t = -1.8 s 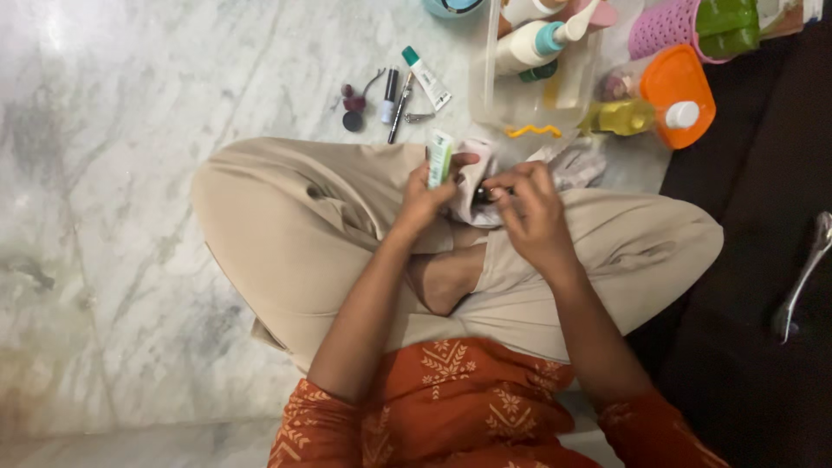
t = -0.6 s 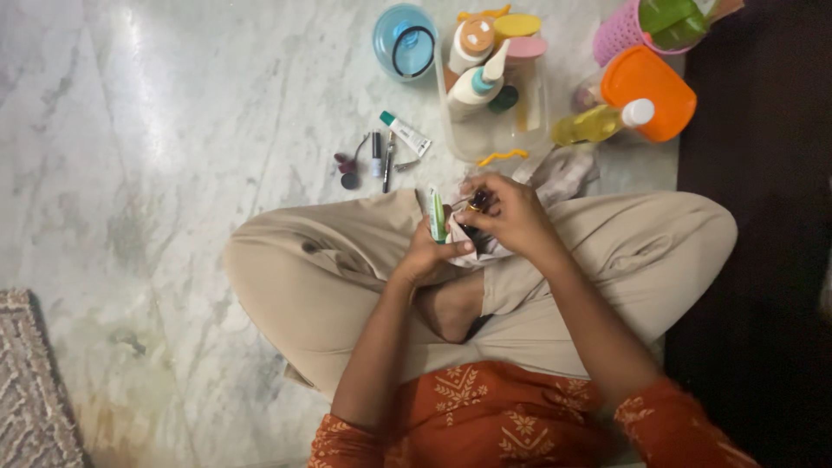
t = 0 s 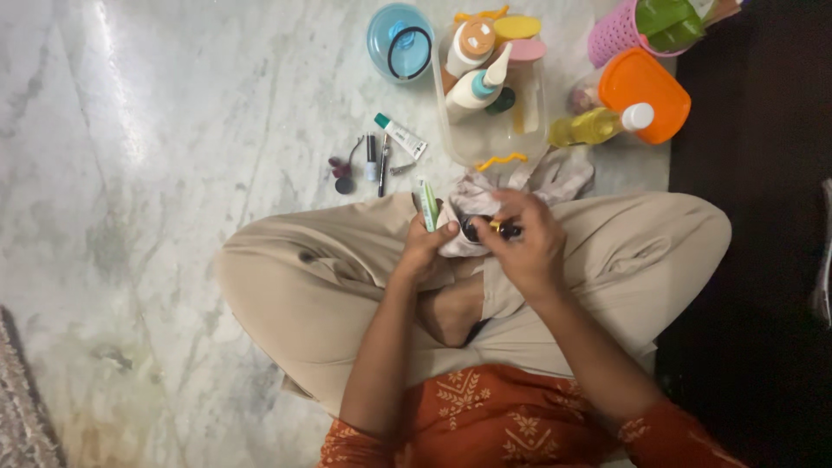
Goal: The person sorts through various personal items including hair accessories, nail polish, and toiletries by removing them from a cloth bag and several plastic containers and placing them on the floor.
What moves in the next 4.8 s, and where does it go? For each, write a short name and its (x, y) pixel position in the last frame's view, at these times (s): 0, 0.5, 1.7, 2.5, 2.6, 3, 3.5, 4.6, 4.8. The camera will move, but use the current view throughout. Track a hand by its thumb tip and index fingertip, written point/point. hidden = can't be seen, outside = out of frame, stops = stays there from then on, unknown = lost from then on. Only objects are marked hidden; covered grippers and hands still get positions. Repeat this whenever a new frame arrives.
small dark bottle with gold collar: (484, 229) (470, 212) (497, 111) stops
light green tube: (428, 207) (427, 208) (410, 200) (462, 221) (468, 216) (461, 209) (456, 204) (516, 118) (509, 110)
pink and white checked cloth: (481, 205) (479, 233) (477, 219) (489, 201) (491, 202) (497, 202) (497, 203) (475, 209) (475, 207)
left hand: (456, 225)/(453, 213) (463, 234)/(453, 209) (437, 219)/(415, 201) (461, 236)/(458, 211) (461, 235)/(459, 213) (460, 222)/(447, 205) (430, 207)/(441, 205) (436, 212)/(418, 188) (436, 213)/(421, 190)
right hand: (477, 221)/(501, 194) (466, 197)/(485, 165) (504, 137)/(508, 103) (460, 222)/(467, 187) (461, 218)/(470, 187) (489, 194)/(493, 189) (465, 219)/(467, 223) (529, 116)/(533, 102) (511, 110)/(519, 101)

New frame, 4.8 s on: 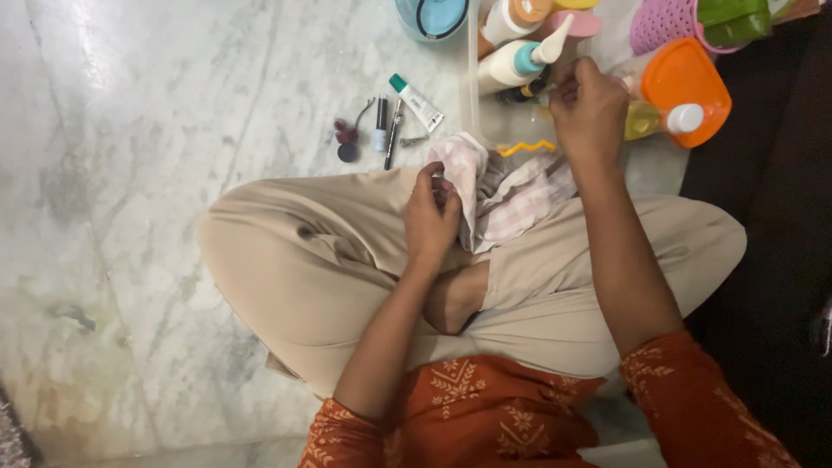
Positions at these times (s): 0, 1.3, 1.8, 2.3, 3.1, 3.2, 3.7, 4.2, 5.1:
pink and white checked cloth: (497, 191) (517, 192) (492, 199) (495, 199) (498, 196) (499, 197) (498, 195) (492, 198) (489, 206)
white tube with green cap: (417, 103) (414, 87) (528, 129) (560, 117) (547, 117) (544, 119) (541, 111) stops
metal nail clipper: (413, 140) (413, 140) (413, 140) (413, 140) (413, 140) (413, 140) (413, 140) (413, 140) (533, 140)
left hand: (453, 192)/(440, 165) (454, 200)/(445, 188) (452, 201)/(441, 176) (454, 206)/(443, 175) (457, 207)/(445, 174) (457, 207)/(445, 174) (458, 207)/(445, 173) (458, 213)/(447, 173) (448, 209)/(447, 205)
right hand: (552, 89)/(564, 81) (428, 104)/(426, 91) (543, 150)/(558, 129) (574, 116)/(579, 98) (545, 122)/(565, 97) (550, 118)/(563, 95) (546, 112)/(565, 71) (535, 131)/(556, 111) (531, 149)/(541, 133)

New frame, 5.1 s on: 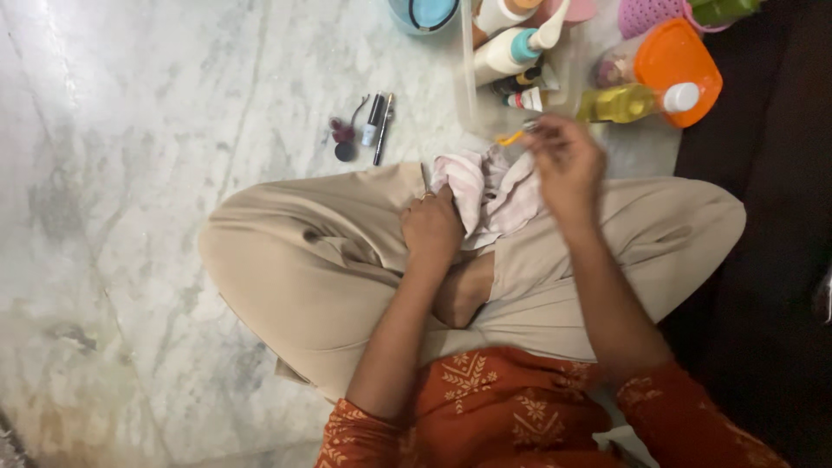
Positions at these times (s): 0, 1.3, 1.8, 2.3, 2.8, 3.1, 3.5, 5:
pink and white checked cloth: (486, 196) (498, 193) (494, 192) (496, 193) (496, 196) (528, 187) (526, 184) (491, 195)
metal nail clipper: (528, 127) (537, 120) (536, 119) (535, 117) (502, 112) stops
pale blue nail polish with black cap: (372, 125) (372, 125) (372, 125) (372, 125) (372, 125) (372, 125) (382, 142) (507, 109)
black eyeliner pencil: (383, 129) (383, 129) (383, 129) (383, 129) (383, 129) (383, 129) (382, 150) (496, 102)
left hand: (446, 202)/(444, 198) (446, 207)/(446, 186) (448, 208)/(444, 192) (450, 211)/(444, 182) (450, 210)/(445, 182) (451, 216)/(446, 211) (447, 212)/(445, 206) (449, 213)/(442, 181)
right hand: (529, 137)/(537, 120) (559, 103)/(567, 95) (552, 106)/(564, 92) (555, 109)/(566, 97) (557, 102)/(570, 89) (431, 152)/(418, 136) (404, 136)/(395, 129) (509, 128)/(516, 99)

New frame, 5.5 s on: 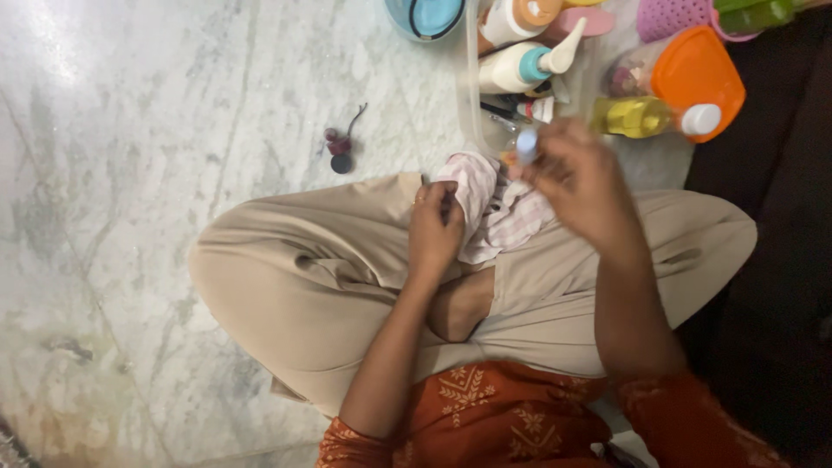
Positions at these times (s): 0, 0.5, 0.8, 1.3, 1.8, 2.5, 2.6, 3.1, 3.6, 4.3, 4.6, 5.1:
pink and white checked cloth: (489, 208) (506, 187) (514, 185) (506, 186) (518, 185) (501, 205) (498, 206) (497, 205) (498, 206) (491, 199) (496, 196) (517, 200)
pale blue nail polish with black cap: (526, 144) (467, 198) (476, 199) (478, 209) (480, 221) (522, 128) (501, 126) (484, 118) (490, 118) (500, 119) stops
black eyeliner pencil: (503, 113) (503, 113) (503, 113) (503, 113) (503, 113) (503, 113) (503, 113) (503, 113) (507, 149) (512, 205) hidden hidden
left hand: (451, 206)/(453, 189) (479, 213)/(478, 204) (479, 209)/(477, 194) (453, 186)/(461, 202) (463, 197)/(469, 223) (447, 192)/(456, 216) (447, 194)/(457, 216) (450, 196)/(457, 197) (452, 194)/(458, 200) (467, 209)/(478, 174) (493, 228)/(507, 189) (473, 200)/(480, 177)
right hand: (514, 175)/(515, 156) (489, 216)/(469, 174) (495, 217)/(476, 190) (481, 216)/(492, 199) (478, 226)/(486, 211) (537, 145)/(549, 122) (510, 137)/(518, 117) (500, 134)/(493, 115) (490, 135)/(490, 134) (528, 228)/(510, 201) (509, 215)/(498, 215) (583, 163)/(586, 149)

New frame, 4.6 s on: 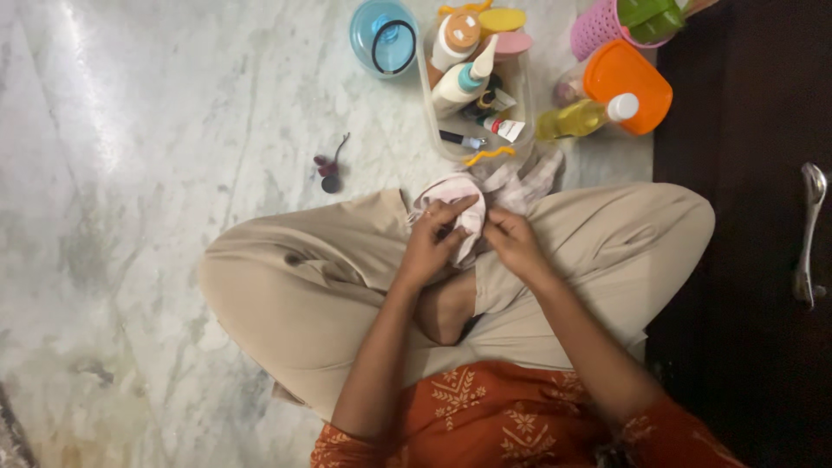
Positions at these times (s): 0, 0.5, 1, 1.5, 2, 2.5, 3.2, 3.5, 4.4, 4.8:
pink and white checked cloth: (465, 205) (485, 208) (484, 208) (481, 207) (483, 210) (454, 222) (459, 221) (474, 212) (436, 225) (473, 200)
black eyeliner pencil: hidden hidden hidden hidden hidden (454, 196) (479, 199) (533, 152) (467, 125) (467, 125)
left hand: (466, 236)/(474, 198) (445, 211)/(449, 190) (449, 212)/(448, 192) (451, 217)/(449, 194) (449, 217)/(446, 195) (433, 208)/(446, 198) (439, 213)/(447, 200) (427, 207)/(429, 188) (387, 198)/(411, 190) (420, 208)/(412, 194)
right hand: (482, 223)/(473, 225) (534, 165)/(536, 153) (508, 138)/(520, 111) (504, 124)/(515, 106) (502, 134)/(511, 110) (448, 204)/(449, 185) (472, 200)/(474, 195) (536, 148)/(537, 140) (392, 177)/(379, 167) (308, 172)/(298, 161)

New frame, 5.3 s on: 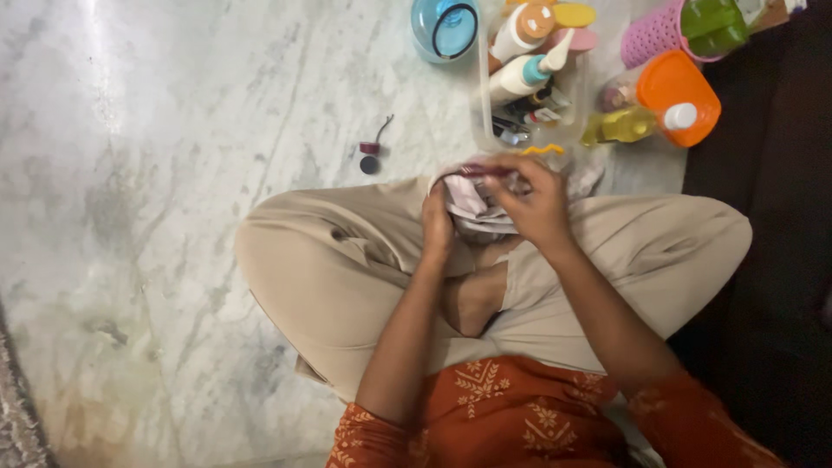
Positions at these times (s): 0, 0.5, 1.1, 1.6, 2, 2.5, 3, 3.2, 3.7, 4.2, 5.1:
pink and white checked cloth: (478, 204) (507, 214) (495, 220) (499, 220) (495, 212) (509, 217) (497, 220) (494, 222) (510, 207) (513, 212) (491, 206)
long maroon hair clip: (485, 170) (506, 200) (488, 210) (485, 213) (526, 185) (504, 187) (490, 189) (499, 193) (575, 135) (524, 131) (524, 131)
small maroon hair clip: (369, 148) (369, 148) (369, 148) (369, 148) (369, 148) (369, 148) (369, 148) (369, 148) (369, 148) (369, 148) (502, 187)
left hand: (437, 184)/(453, 177) (491, 202)/(495, 181) (459, 192)/(466, 207) (470, 193)/(475, 208) (455, 190)/(470, 181) (492, 212)/(503, 199) (483, 202)/(489, 192) (477, 199)/(487, 194) (464, 195)/(462, 183) (464, 200)/(466, 189) (479, 202)/(485, 183)
right hand: (486, 180)/(489, 159) (509, 206)/(512, 192) (511, 213)/(512, 202) (504, 204)/(515, 200) (552, 181)/(545, 172) (519, 192)/(527, 177) (513, 211)/(509, 186) (514, 210)/(513, 187) (588, 147)/(597, 123) (549, 137)/(575, 115) (494, 196)/(507, 179)

